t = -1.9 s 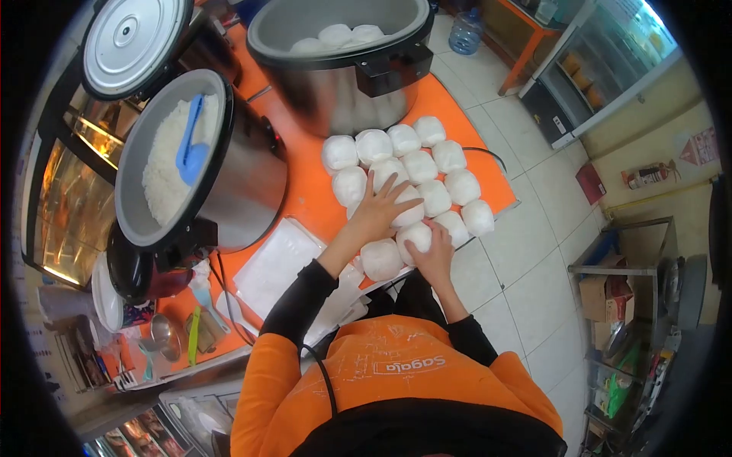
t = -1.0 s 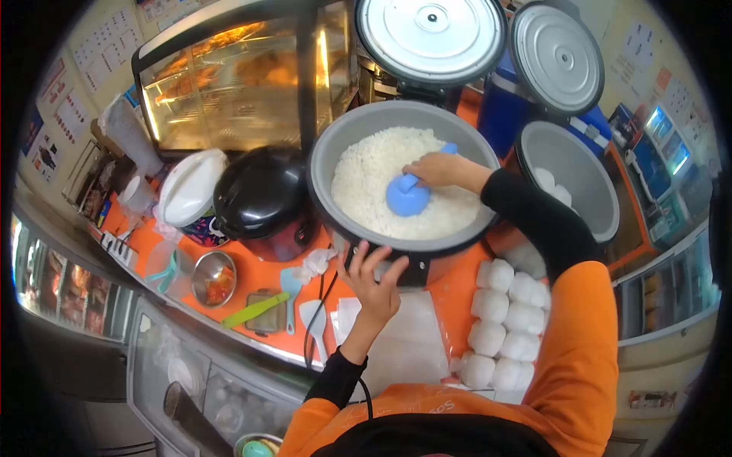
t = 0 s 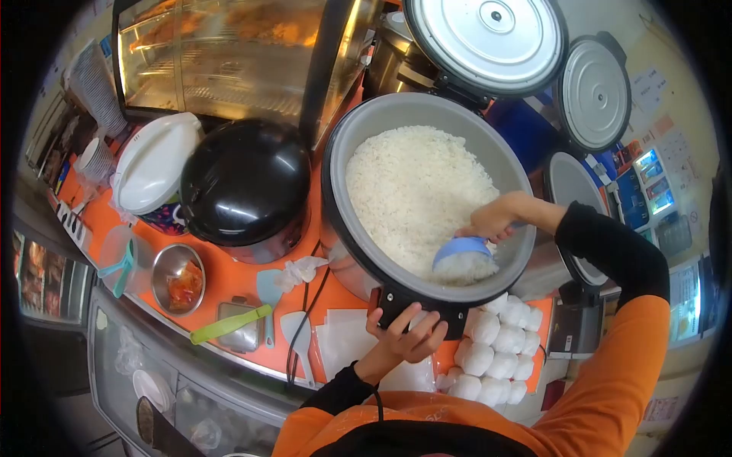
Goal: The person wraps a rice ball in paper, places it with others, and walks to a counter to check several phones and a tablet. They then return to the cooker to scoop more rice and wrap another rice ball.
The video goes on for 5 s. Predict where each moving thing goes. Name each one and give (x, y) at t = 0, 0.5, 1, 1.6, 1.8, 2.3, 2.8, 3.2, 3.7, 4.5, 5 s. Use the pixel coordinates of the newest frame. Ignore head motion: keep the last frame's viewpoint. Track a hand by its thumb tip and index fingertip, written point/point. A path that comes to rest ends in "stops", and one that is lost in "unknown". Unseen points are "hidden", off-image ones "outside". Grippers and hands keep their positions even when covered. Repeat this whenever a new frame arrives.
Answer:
blue plastic rice scoop: (464, 251) (420, 185) (450, 261) (464, 214) (500, 273) (379, 364) (553, 336) (484, 339) stops
large steel rice cooker with loose rice: (426, 208) (418, 212) (417, 209) (416, 205) (409, 207) stops
round portion of white rice: hidden hidden hidden (456, 216) (496, 278) (442, 357) (403, 401) stops
white wrapping paper sheet: (366, 354) (366, 354) (366, 354) (366, 354) (366, 354) (366, 354) (366, 354) (381, 371) stops
left hand: (431, 326)/(437, 329) (430, 329)/(436, 332) (425, 326)/(433, 329) (425, 322)/(434, 323) (406, 338)/(404, 332) (373, 398)/(346, 374) (369, 406)/(368, 398) (364, 395)/(364, 391) (378, 412)/(377, 408) (360, 411)/(362, 401) (381, 409)/(381, 407)
right hand: (458, 233)/(492, 242) (426, 182)/(436, 178) (449, 237)/(484, 254) (467, 220)/(486, 235) (502, 280)/(513, 306) (385, 379)/(389, 360) (558, 359)/(583, 330) (402, 406)/(402, 401) (403, 401)/(406, 397) (421, 398)/(417, 395) (426, 388)/(425, 385)

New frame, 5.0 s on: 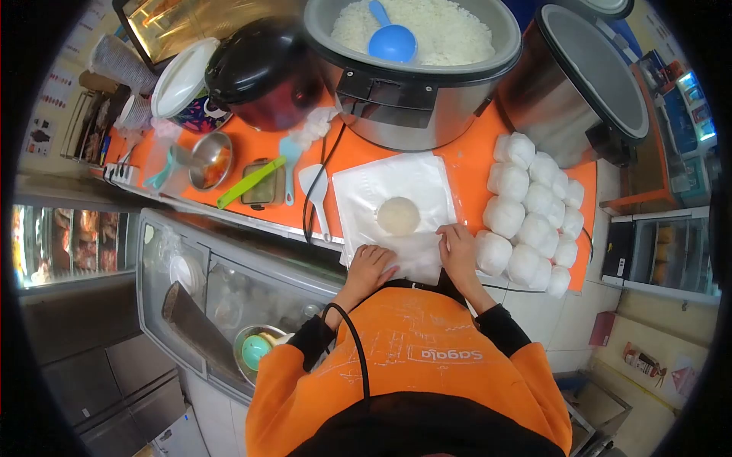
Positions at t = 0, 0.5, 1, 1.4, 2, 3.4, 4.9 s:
left hand: (392, 261)/(391, 256) (368, 261)/(372, 255) (368, 234)/(367, 229) (349, 261)/(353, 251) (350, 252)/(354, 249) (353, 223)/(350, 217) (366, 228)/(372, 219)
right hand: (444, 240)/(441, 233) (452, 257)/(448, 246) (436, 238)/(433, 232) (443, 258)/(439, 251) (438, 250)/(440, 243) (437, 226)/(436, 224) (421, 226)/(415, 221)

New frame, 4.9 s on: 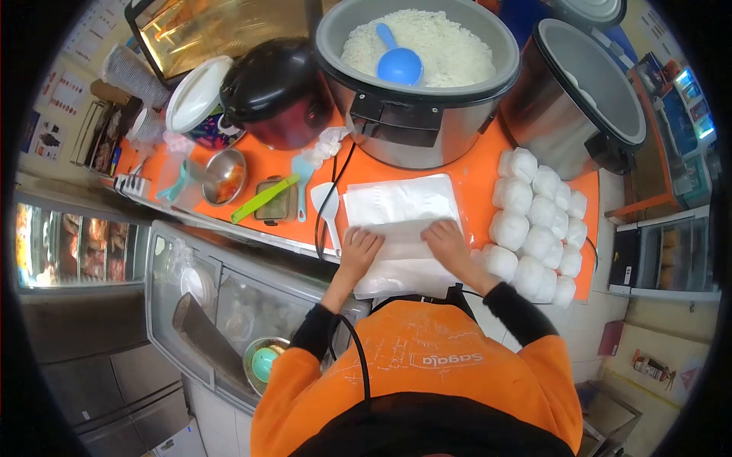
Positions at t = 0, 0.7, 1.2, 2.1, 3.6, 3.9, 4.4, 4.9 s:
blue plastic rice scoop: (398, 63) (398, 63) (398, 63) (398, 63) (398, 63) (384, 61) (368, 39) (387, 87)
large steel rice cooker with loose rice: (414, 75) (414, 75) (414, 75) (414, 75) (414, 75) (423, 82) (429, 89) (429, 86)
left hand: (376, 244)/(383, 234) (378, 240)/(377, 212) (375, 235)/(381, 211) (416, 243)/(391, 226) (405, 139)/(389, 112) (396, 116)/(409, 104) (397, 122)/(410, 115) (395, 118)/(409, 114)
right hand: (429, 241)/(424, 236) (424, 243)/(423, 229) (423, 238)/(422, 219) (414, 260)/(417, 225) (489, 45)/(482, 45) (414, 46)/(400, 52) (379, 27)/(384, 28) (378, 63)/(410, 68)

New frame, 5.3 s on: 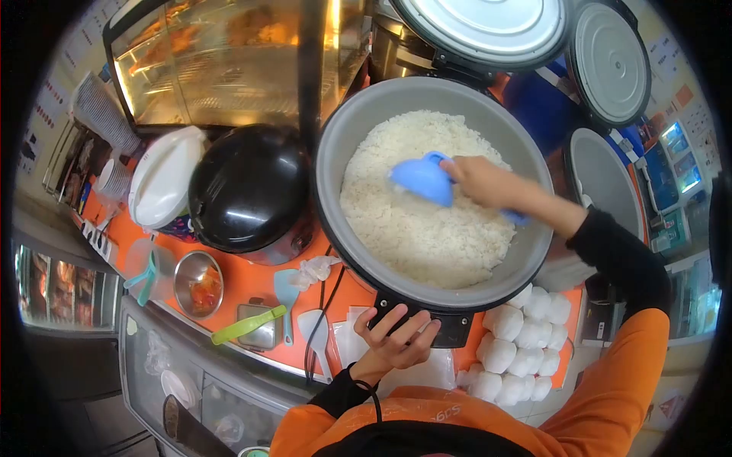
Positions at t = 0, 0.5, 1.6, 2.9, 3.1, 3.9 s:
blue plastic rice scoop: (426, 181) (417, 245) (480, 351) (429, 206) stops
large steel rice cooker with loose rice: (432, 206) (430, 203) (430, 221) stops
round portion of white rice: hidden (420, 265) (478, 390) (405, 376) stops
white wrapping paper sheet: (412, 366) (412, 366) (412, 366) (404, 370) (405, 372) (397, 364)
left hand: (424, 327)/(434, 326) (414, 335)/(432, 324) (368, 377)/(356, 362) (385, 394)/(383, 390) (377, 399)/(380, 394) (370, 372)/(363, 366)
right hand: (440, 185)/(461, 195) (424, 216)/(454, 231) (490, 371)/(489, 394) (421, 401)/(422, 393) (441, 395)/(440, 387) (415, 370)/(419, 352)

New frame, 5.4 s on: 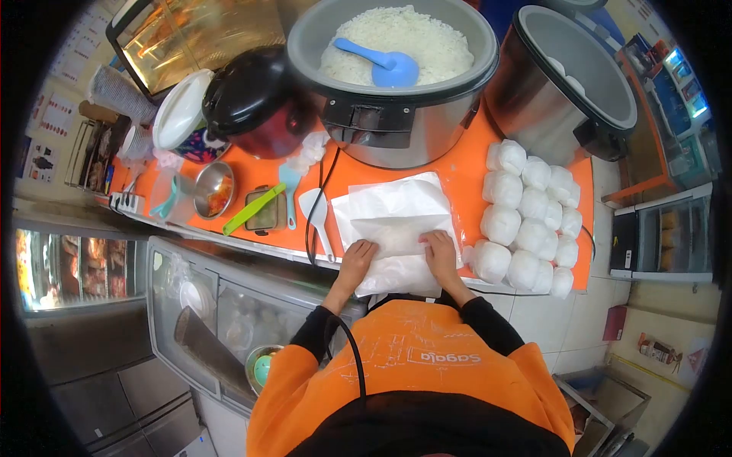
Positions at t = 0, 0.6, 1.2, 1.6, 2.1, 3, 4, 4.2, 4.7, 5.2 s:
white wrapping paper sheet: (398, 238) (397, 235) (399, 238) (397, 238) (405, 232) (355, 221) (569, 221) (560, 214) stops
left hand: (372, 255)/(376, 246) (375, 234)/(374, 210) (404, 260)/(381, 226) (406, 256)/(376, 226) (412, 237)/(393, 222) (352, 221)/(352, 207) (411, 228)/(398, 202) (408, 244)/(404, 214) (411, 243)/(404, 211) (382, 194)/(366, 173)
right hand: (428, 248)/(424, 242) (423, 233)/(416, 214) (414, 257)/(417, 225) (410, 263)/(418, 228) (412, 259)/(420, 226) (425, 234)/(437, 210) (568, 220)/(577, 216) (563, 212)/(571, 211) (581, 164)/(591, 157) (386, 44)/(372, 46)

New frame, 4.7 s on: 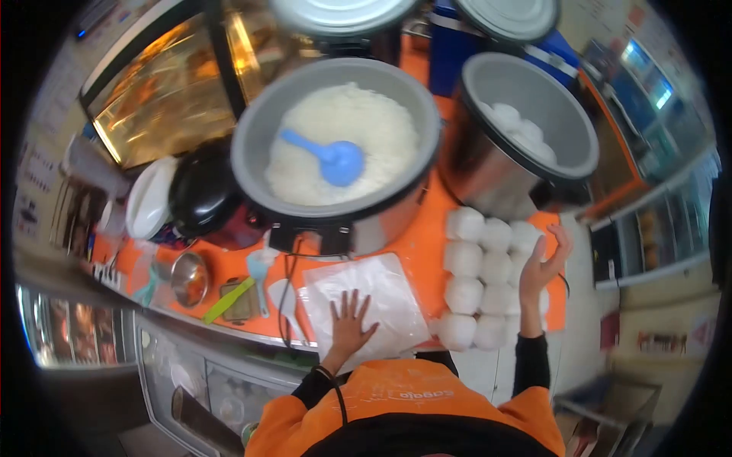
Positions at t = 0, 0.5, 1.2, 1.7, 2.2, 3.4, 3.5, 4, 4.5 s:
blue plastic rice scoop: (335, 160) (337, 156) (351, 154) (345, 137) (340, 184) (391, 295) (377, 305) (377, 283) (343, 166)
round portion of white rice: hidden hidden hidden hidden (324, 197) (363, 297) (353, 311) (355, 318) (355, 318)
left hand: (378, 324)/(367, 296) (339, 294)/(320, 280) (323, 248)/(330, 246) (325, 249)/(327, 249) (323, 248)/(323, 249) (323, 335)/(314, 322) (345, 349)/(328, 332) (357, 364)/(345, 342) (351, 357)/(347, 352)
right hand: (535, 238)/(545, 229) (328, 137)/(316, 140) (336, 139)/(353, 141) (340, 128)/(366, 133) (326, 155)/(356, 162) (390, 294)/(394, 315) (383, 305)/(383, 314) (387, 307)/(390, 282) (377, 339)/(379, 324)

